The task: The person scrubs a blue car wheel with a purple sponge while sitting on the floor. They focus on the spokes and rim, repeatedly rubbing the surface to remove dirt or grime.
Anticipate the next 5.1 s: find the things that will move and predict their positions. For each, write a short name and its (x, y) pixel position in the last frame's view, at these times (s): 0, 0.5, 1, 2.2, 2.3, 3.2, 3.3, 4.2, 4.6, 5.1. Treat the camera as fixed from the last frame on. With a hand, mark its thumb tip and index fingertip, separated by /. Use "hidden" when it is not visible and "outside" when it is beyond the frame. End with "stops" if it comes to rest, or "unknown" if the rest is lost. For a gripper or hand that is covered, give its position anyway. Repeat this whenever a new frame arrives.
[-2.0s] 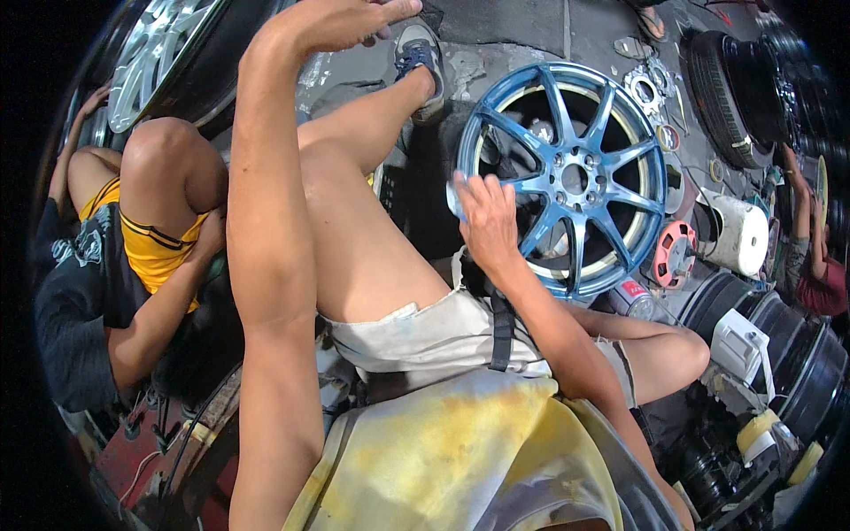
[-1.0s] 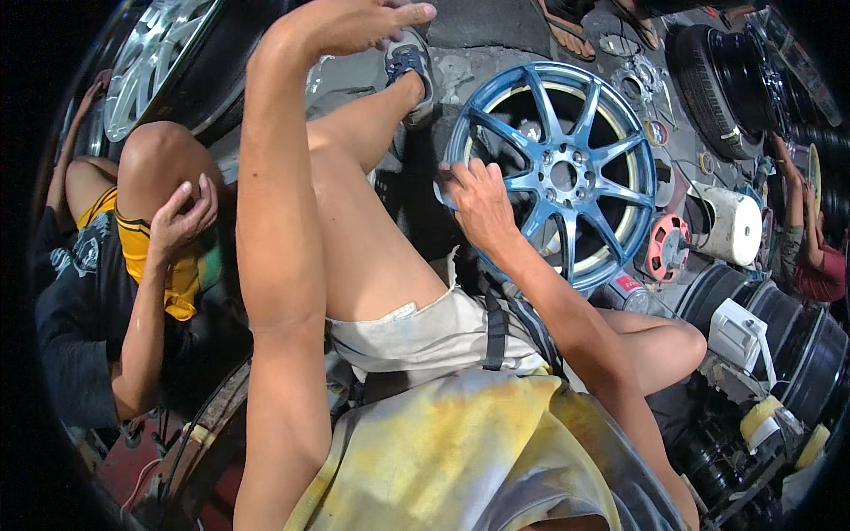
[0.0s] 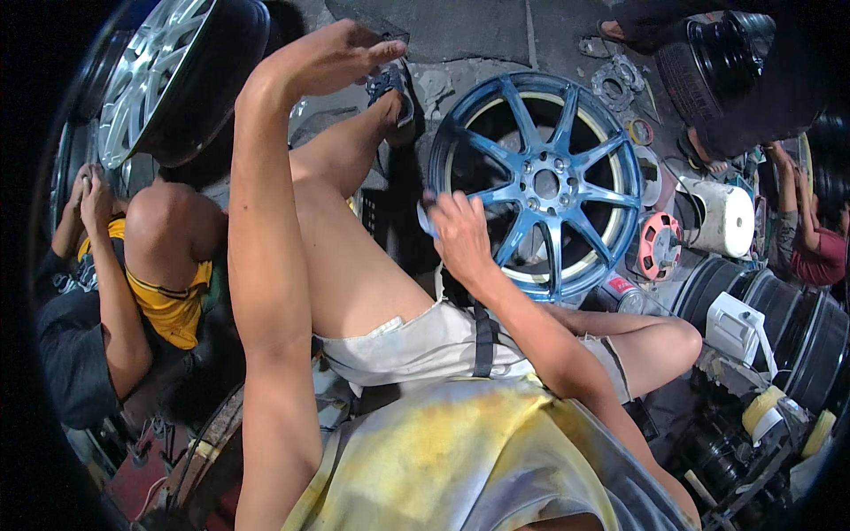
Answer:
blue alloy car wheel: (546, 183) (546, 183) (546, 183) (546, 183) (546, 183) (545, 168) (528, 150) (545, 136) (539, 139) (535, 139)
purple sponge: (428, 219) (473, 270) (520, 268) (665, 238) (657, 235) (612, 196) (576, 223) (554, 234) (506, 256) (505, 252)
left hand: (399, 51)/(368, 56) (380, 56)/(350, 64) (365, 78)/(339, 88) (488, 119)/(466, 115) (478, 149)/(449, 149) (438, 165)/(428, 175) (425, 78)/(418, 80) (441, 66)/(420, 72) (435, 72)/(421, 91) (433, 71)/(417, 91)
right hand: (440, 228)/(434, 215) (482, 277)/(468, 250) (514, 261)/(513, 244) (661, 231)/(661, 232) (653, 232)/(653, 233) (604, 202)/(612, 201) (574, 230)/(574, 227) (549, 235)/(555, 227) (505, 262)/(493, 235) (504, 259)/(492, 236)

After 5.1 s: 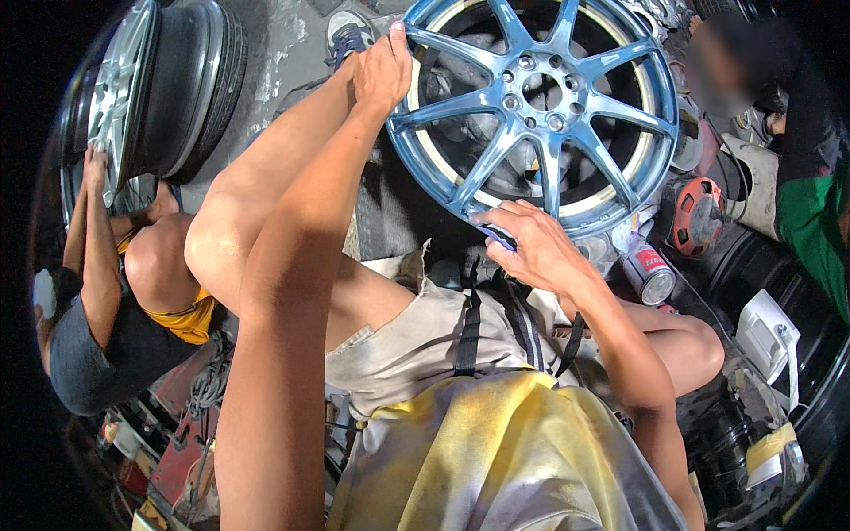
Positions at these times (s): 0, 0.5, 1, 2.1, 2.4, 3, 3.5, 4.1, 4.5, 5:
purple sponge: (498, 238) (509, 217) (502, 231) (489, 224) (489, 224) (484, 220) (472, 218) (468, 212) stops
left hand: (399, 26)/(392, 48) (401, 25)/(396, 50) (404, 26)/(399, 48) (409, 22)/(408, 40) (411, 24)/(409, 43) (408, 22)/(411, 43) (406, 23)/(410, 42) (402, 22)/(404, 44) stops
right hand: (496, 247)/(484, 218) (499, 230)/(502, 216) (494, 231)/(492, 214) (486, 222)/(491, 221) (482, 220)/(486, 216) (482, 220)/(485, 218) (474, 218)/(479, 215) stops

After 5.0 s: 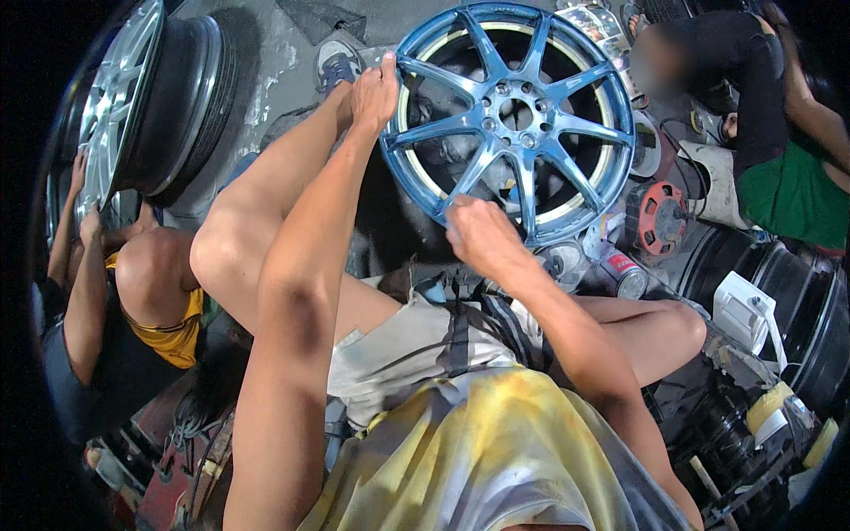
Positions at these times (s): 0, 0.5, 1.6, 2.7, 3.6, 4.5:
purple sponge: (450, 223) (462, 231) (471, 240) (467, 223) (474, 221) (446, 227)
right hand: (454, 230)/(459, 227) (459, 233)/(463, 228) (466, 238)/(469, 234) (477, 235)/(480, 231) (461, 221)/(466, 219) (454, 232)/(457, 229)

